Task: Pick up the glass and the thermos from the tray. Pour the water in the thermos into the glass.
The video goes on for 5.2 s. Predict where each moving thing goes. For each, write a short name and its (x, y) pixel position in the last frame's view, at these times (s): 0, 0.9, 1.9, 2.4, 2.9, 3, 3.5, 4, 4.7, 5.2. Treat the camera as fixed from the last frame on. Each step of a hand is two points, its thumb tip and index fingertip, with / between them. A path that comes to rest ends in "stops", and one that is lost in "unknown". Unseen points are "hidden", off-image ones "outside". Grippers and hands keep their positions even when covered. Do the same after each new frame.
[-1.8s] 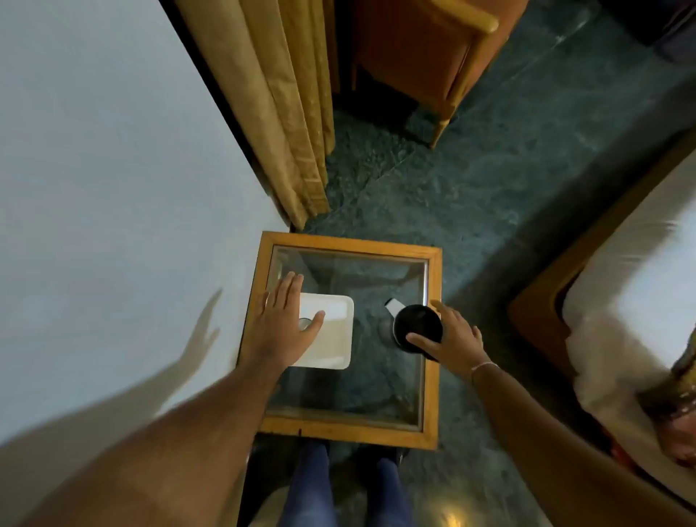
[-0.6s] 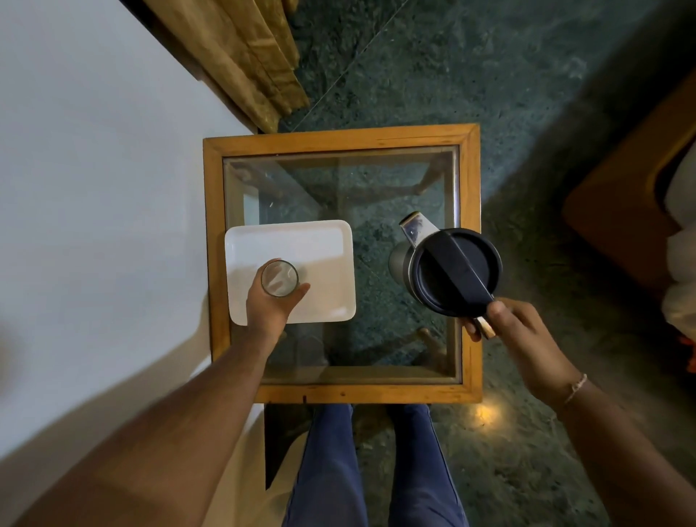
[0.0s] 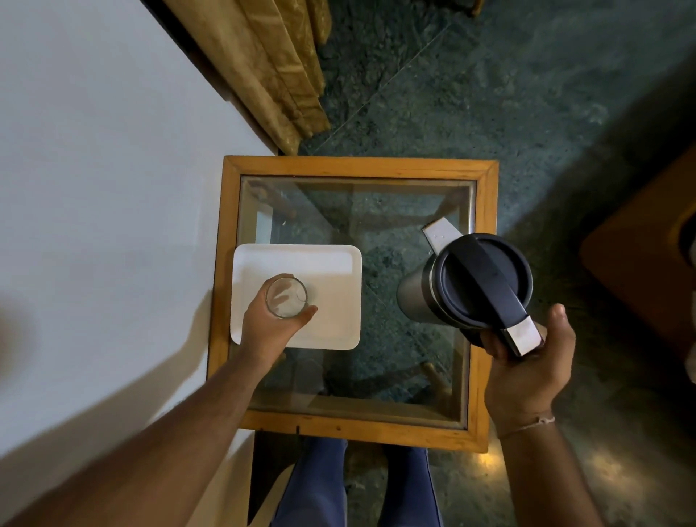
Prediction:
left hand: (315, 307)/(289, 278) (160, 41)/outside unknown

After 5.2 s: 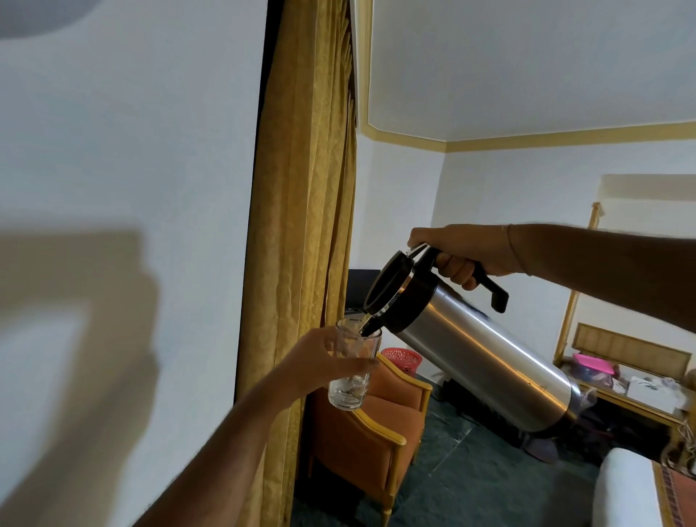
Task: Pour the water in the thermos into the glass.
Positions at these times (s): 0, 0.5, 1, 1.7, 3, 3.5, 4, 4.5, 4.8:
clear drinking glass: (353, 363) (355, 370) (361, 376) (356, 373) (356, 375) (354, 375) (353, 379) (351, 369) (341, 391)
steel thermos with black lid and handle: (472, 347) (480, 346) (481, 348) (479, 343) (474, 358) (476, 357) (465, 370) (436, 368) (430, 382)
left hand: (378, 365)/(361, 359) (377, 369)/(366, 364) (385, 376)/(368, 367) (379, 373)/(369, 364) (376, 374)/(366, 368) (373, 373)/(362, 370) (371, 375)/(365, 365) (371, 370)/(363, 351) (362, 393)/(347, 361)
right hand: (409, 245)/(450, 251) (412, 243)/(452, 251) (412, 247)/(452, 251) (410, 242)/(449, 248) (406, 257)/(441, 271) (406, 260)/(442, 270) (413, 265)/(457, 278) (476, 257)/(493, 298) (501, 306)/(501, 340)

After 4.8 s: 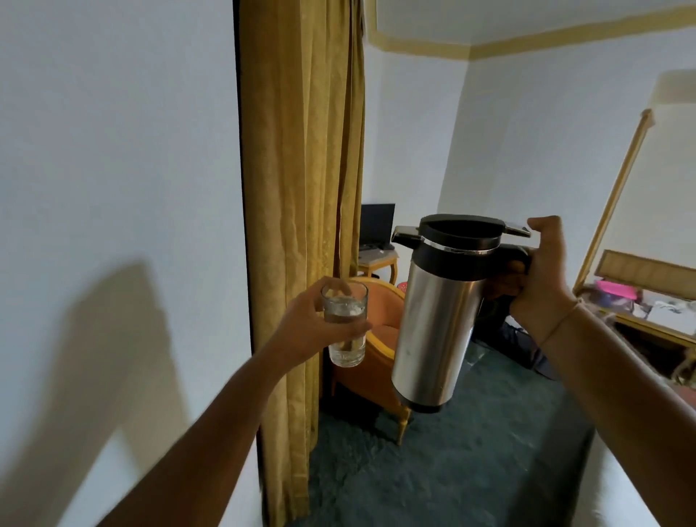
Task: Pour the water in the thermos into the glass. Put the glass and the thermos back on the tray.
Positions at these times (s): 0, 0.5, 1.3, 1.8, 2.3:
clear drinking glass: (346, 323) (321, 435) outside outside outside
steel thermos with black lid and handle: (443, 311) (417, 429) outside outside outside
left hand: (368, 324)/(352, 292) (340, 442)/(320, 408) outside outside outside
right hand: (529, 224)/(527, 262) (479, 402)/(473, 420) outside outside outside

